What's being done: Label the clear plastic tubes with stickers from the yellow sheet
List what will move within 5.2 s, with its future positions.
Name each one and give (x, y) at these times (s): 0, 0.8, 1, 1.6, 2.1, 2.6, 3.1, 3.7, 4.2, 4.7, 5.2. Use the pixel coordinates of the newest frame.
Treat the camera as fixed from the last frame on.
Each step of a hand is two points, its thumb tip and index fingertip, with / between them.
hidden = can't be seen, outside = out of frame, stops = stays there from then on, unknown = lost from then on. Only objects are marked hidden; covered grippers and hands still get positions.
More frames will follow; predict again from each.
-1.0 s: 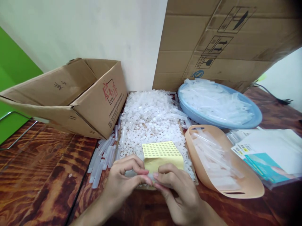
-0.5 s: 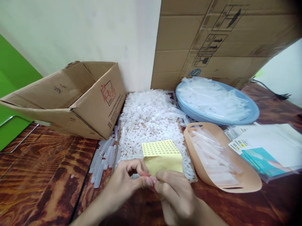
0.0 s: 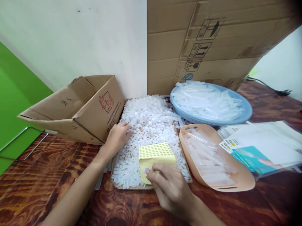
yellow sticker sheet: (157, 159) (157, 159) (157, 159) (157, 159) (157, 159) (157, 159) (157, 159) (160, 170) (160, 169) (157, 165) (151, 166)
clear plastic tube: (149, 172) (154, 165) (152, 165) (148, 169) (151, 170) (150, 169) (148, 171) (169, 159) (171, 164) (176, 169) (159, 178)
small clear plastic cap: hidden (136, 140) (139, 156) (140, 166) (142, 168) (139, 169) hidden hidden hidden hidden hidden
left hand: (131, 131)/(132, 131) (136, 141)/(139, 138) (137, 154)/(138, 152) (141, 167)/(141, 165) (139, 172)/(141, 168) (140, 170)/(142, 173) (142, 171)/(143, 180) (151, 177)/(148, 165) (149, 174)/(149, 165) (142, 166)/(145, 167) (138, 164)/(141, 166)
right hand: (154, 176)/(146, 174) (159, 172)/(151, 166) (157, 170)/(151, 166) (152, 171)/(147, 169) (155, 166)/(152, 168) (153, 172)/(146, 168) (154, 172)/(146, 170) (167, 161)/(167, 155) (174, 160)/(168, 161) (179, 167)/(174, 166) (153, 169)/(149, 163)

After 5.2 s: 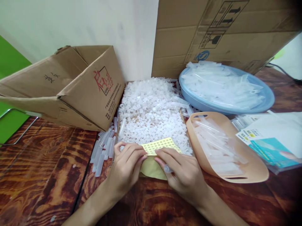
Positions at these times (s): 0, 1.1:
right hand: (160, 159)/(155, 154) (171, 160)/(153, 154)

